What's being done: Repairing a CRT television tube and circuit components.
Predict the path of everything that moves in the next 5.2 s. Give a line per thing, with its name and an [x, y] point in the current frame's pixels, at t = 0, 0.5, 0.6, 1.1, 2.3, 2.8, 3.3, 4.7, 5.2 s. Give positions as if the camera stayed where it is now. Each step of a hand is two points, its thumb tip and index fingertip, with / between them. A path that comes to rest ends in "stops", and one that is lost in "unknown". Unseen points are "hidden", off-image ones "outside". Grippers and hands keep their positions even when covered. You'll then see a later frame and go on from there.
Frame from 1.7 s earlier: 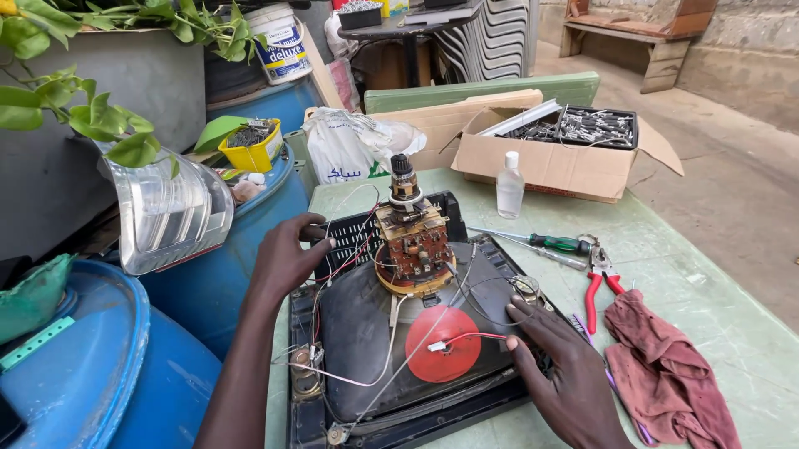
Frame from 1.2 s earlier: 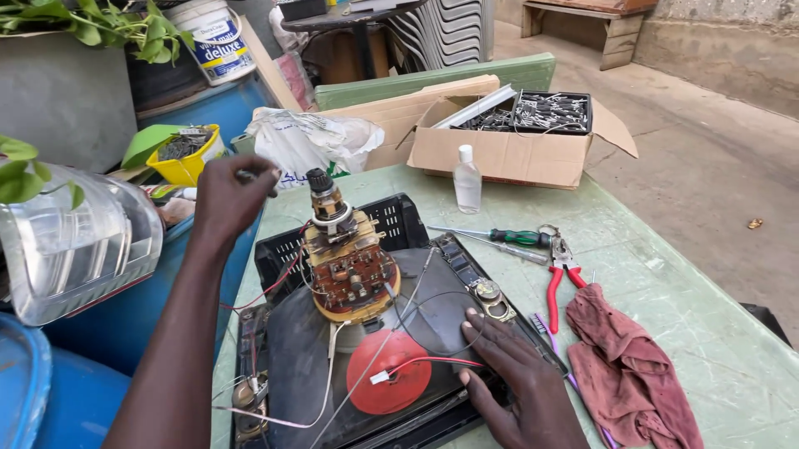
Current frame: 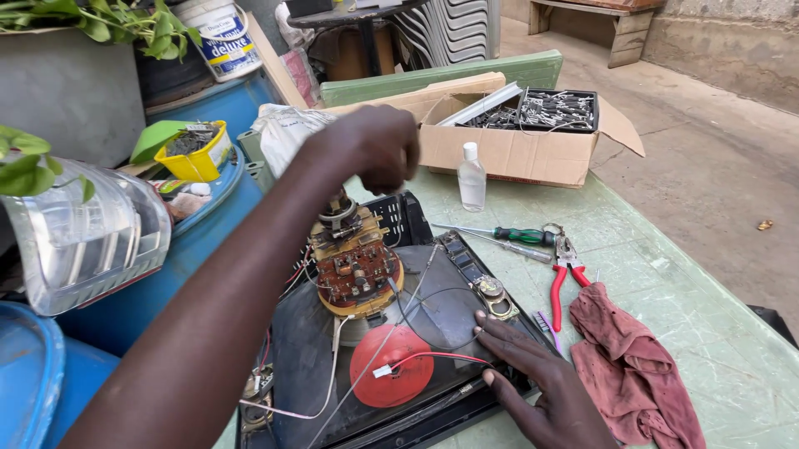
thin white wire with small connector: [406, 200] [464, 234] [457, 238] [467, 265] [398, 271] [400, 278] [394, 240] [405, 245] [410, 262]
left hand: [390, 181]/[406, 177] [434, 237]/[448, 228] [424, 239]/[436, 231] [405, 287]/[413, 242] [279, 313]/[272, 288] [327, 336]/[316, 313] [330, 334]/[312, 302] [352, 335]/[310, 300] [348, 331]/[309, 294]
right hand: [487, 379]/[478, 334] [477, 236]/[466, 215] [463, 241]/[448, 218] [445, 278]/[437, 275] [419, 299]/[420, 290] [405, 303]/[402, 294] [403, 301]/[408, 294] [417, 263]/[417, 266] [422, 283]/[420, 280]

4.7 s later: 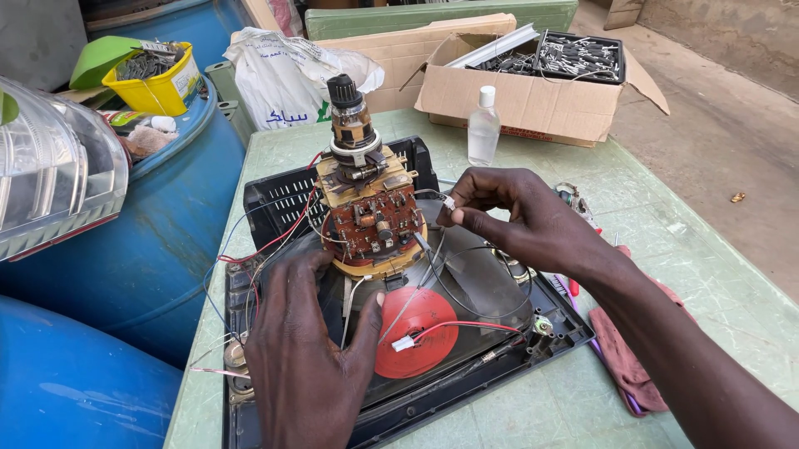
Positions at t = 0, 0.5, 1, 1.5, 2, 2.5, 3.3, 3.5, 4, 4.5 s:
thin white wire with small connector: [437, 196] [442, 216] [430, 248] [422, 251] [425, 255] [425, 257] [428, 253] [424, 252] [435, 245] [435, 236]
left hand: [377, 300]/[326, 256] [373, 295]/[325, 249] [372, 294]/[325, 246] [369, 295]/[320, 245] [368, 294]/[320, 247] [367, 296]/[320, 247] [359, 300]/[321, 249] [357, 301]/[320, 247] [355, 310]/[323, 255] [339, 320]/[315, 266]
right hand: [452, 218]/[448, 222] [456, 242]/[451, 238] [436, 273]/[438, 261] [425, 267]/[441, 242] [430, 274]/[432, 254] [436, 272]/[440, 255] [434, 266]/[440, 263] [431, 267]/[438, 265] [439, 265]/[437, 253] [449, 241]/[439, 234]

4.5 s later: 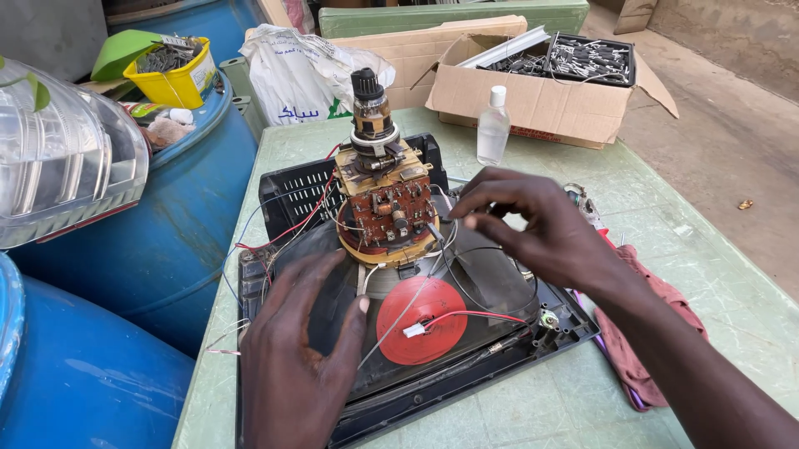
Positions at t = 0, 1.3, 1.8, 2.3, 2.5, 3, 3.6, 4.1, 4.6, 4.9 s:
red and black wire with white connector: [466, 313] [466, 313] [469, 324] [482, 382] [491, 409] outside outside outside outside [473, 441]
right hand: [464, 235]/[454, 228] [545, 341]/[547, 324] [515, 357]/[514, 321] [510, 395]/[507, 364] [519, 414]/[517, 390] outside/[466, 442] outside outside outside outside/[466, 443]

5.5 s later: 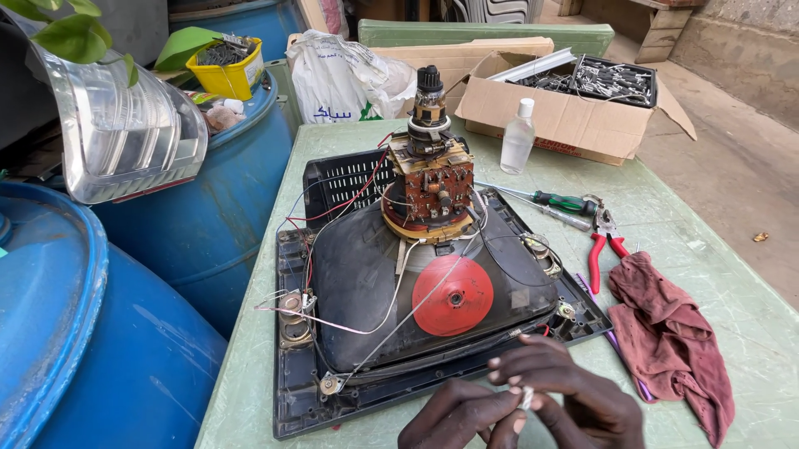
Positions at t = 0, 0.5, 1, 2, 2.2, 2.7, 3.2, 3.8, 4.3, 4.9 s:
red and black wire with white connector: [528, 395] [605, 277] [558, 249] [536, 251] [533, 251] [523, 254] [527, 257] [524, 259] [514, 258] [494, 213]
left hand: [521, 413]/[518, 394] [418, 348]/[422, 325] [416, 177]/[364, 119] [427, 200]/[396, 142] [425, 203]/[394, 144] [420, 202]/[393, 141] [421, 203]/[394, 141] [420, 201]/[393, 142] [421, 200]/[396, 138] [416, 197]/[397, 132]
right hand: [522, 396]/[513, 386] [633, 228]/[616, 229] [514, 188]/[523, 215] [497, 173]/[503, 206] [491, 173]/[497, 205] [486, 175]/[488, 208] [488, 186]/[490, 218] [485, 187]/[494, 224] [479, 181]/[493, 218] [489, 173]/[491, 213]

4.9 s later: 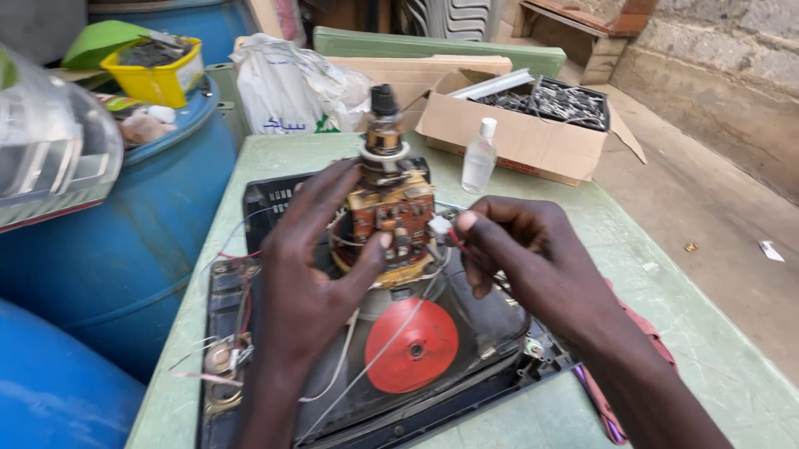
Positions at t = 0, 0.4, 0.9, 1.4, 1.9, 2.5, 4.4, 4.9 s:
CRT television tube in black frame: [387, 299] [387, 299] [387, 299] [387, 299] [387, 299] [387, 299] [375, 296] [387, 316]
red and black wire with white connector: [474, 259] [466, 271] [472, 268] [487, 274] [487, 275] [486, 304] stops
left hand: [381, 242]/[357, 163] [383, 244]/[365, 168] [383, 242]/[362, 167] [384, 242]/[360, 166] [386, 246]/[360, 170] [387, 248]/[358, 169] outside outside
right hand: [468, 214]/[470, 259] [452, 249]/[436, 244] [448, 249]/[449, 265] [467, 220]/[464, 247] [452, 229]/[456, 260] [499, 231]/[485, 232] [582, 399]/[586, 368] [601, 407]/[591, 387]

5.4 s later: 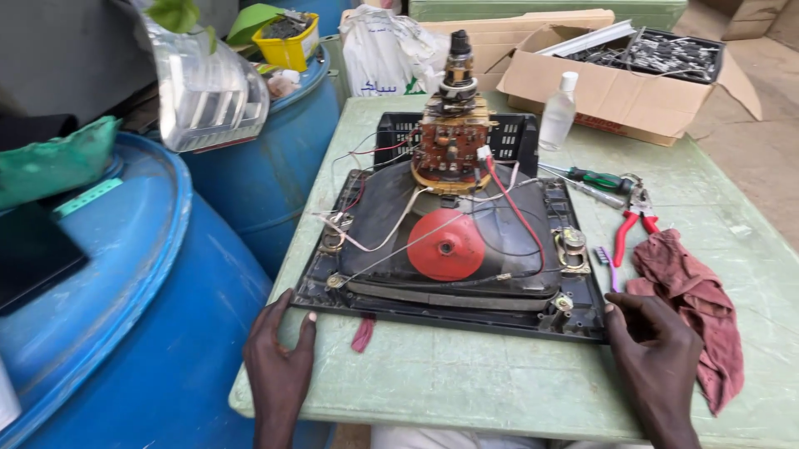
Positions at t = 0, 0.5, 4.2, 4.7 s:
CRT television tube in black frame: [447, 215] [460, 202] stops
right hand: [613, 310]/[615, 295] [604, 322]/[608, 305] [566, 142]/[564, 122] [665, 73]/[666, 67]

